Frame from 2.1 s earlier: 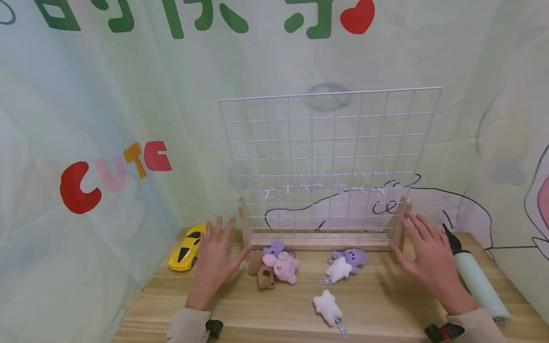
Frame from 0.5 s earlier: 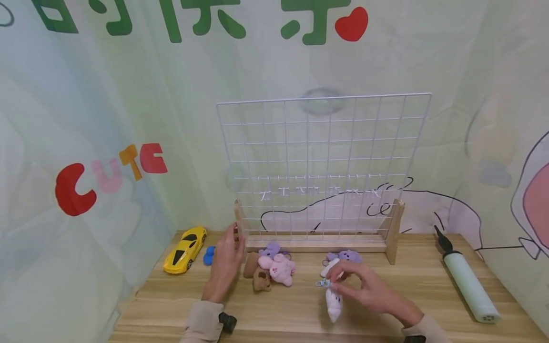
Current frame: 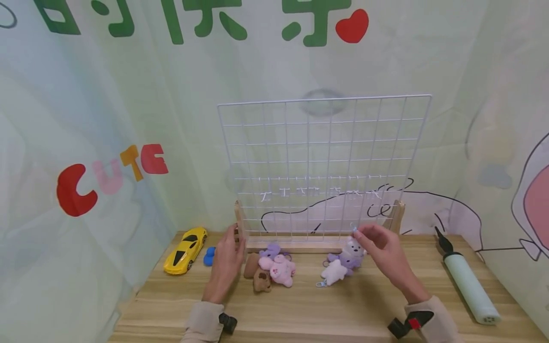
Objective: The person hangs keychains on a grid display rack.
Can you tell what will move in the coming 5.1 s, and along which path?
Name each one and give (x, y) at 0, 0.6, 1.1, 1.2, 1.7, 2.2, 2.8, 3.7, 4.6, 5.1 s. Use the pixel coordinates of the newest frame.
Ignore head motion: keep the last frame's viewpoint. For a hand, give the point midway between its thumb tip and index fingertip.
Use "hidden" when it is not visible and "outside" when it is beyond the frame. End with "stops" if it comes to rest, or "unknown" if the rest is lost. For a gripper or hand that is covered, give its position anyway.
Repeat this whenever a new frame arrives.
white plush cat keychain: (353, 251) (371, 218) (373, 217) (373, 218) (370, 214) (370, 209) stops
white plush cat keychain: (334, 272) (334, 272) (334, 272) (334, 272) (334, 272) (334, 272) (334, 272) (327, 272) (327, 270) (338, 256)
right hand: (344, 232) (367, 207) (369, 206) (368, 205) (367, 204) (357, 220) (320, 270) (310, 283) (313, 267) (328, 238)

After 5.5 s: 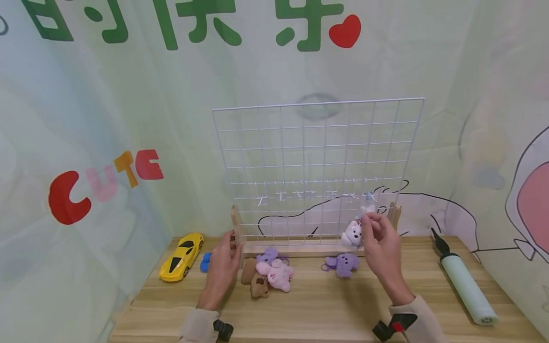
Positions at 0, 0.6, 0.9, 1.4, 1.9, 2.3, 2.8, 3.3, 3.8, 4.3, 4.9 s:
white plush cat keychain: (353, 234) (350, 219) (350, 219) (346, 220) (353, 217) stops
purple plush keychain: (344, 264) (344, 264) (344, 264) (344, 264) (344, 264) (344, 264) (336, 266) (334, 264) (334, 262) (337, 257) (338, 245)
right hand: (351, 217) (351, 204) (350, 204) (348, 206) (342, 215) (331, 243) (318, 266) (322, 271) (324, 259) (328, 242) (330, 225)

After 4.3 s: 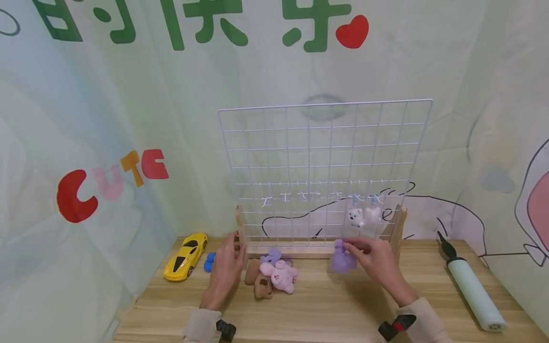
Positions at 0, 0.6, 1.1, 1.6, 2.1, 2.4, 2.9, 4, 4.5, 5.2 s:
purple plush keychain: (342, 259) (343, 247) (337, 230) (331, 221) (333, 221) (332, 215) stops
pink plush keychain: (281, 276) (281, 276) (281, 276) (281, 276) (281, 276) (281, 276) (281, 276) (283, 281) (285, 283) (294, 272)
right hand: (333, 243) (335, 227) (334, 210) (328, 201) (328, 205) (326, 218) (302, 241) (280, 276) (286, 291) (290, 264)

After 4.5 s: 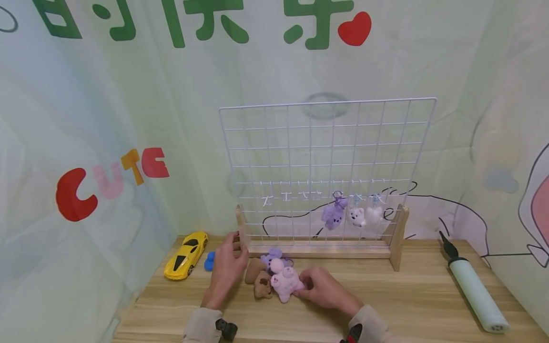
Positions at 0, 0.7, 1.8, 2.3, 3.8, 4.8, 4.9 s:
pink plush keychain: (286, 282) (295, 271) (309, 254) (311, 247) (307, 220) (312, 221) (312, 221)
right hand: (286, 290) (290, 263) (303, 245) (303, 231) (304, 201) (307, 196) (306, 196)

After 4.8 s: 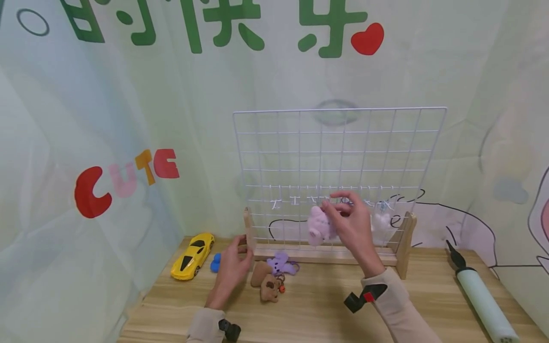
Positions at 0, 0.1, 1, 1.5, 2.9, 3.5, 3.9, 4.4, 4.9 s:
brown capybara plush keychain: (270, 290) (270, 290) (270, 290) (270, 290) (270, 290) (272, 294) (272, 296) (268, 305) (275, 308)
left hand: (242, 241) (242, 240) (242, 241) (242, 241) (270, 264) (271, 278) (269, 279) (265, 284) (276, 294)
right hand: (316, 200) (315, 200) (320, 221) (362, 232) (394, 237) stops

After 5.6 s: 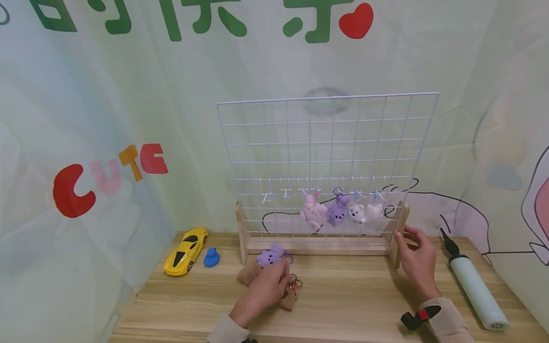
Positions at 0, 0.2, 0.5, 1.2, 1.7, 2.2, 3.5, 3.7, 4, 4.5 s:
brown capybara plush keychain: (288, 297) (291, 286) (291, 261) (290, 242) (295, 232) (302, 227) (306, 220) (305, 218) (300, 218) (300, 218)
left hand: (279, 274) (279, 265) (277, 250) (274, 224) (277, 214) (288, 208) (290, 196) (287, 199) (281, 213) (263, 241)

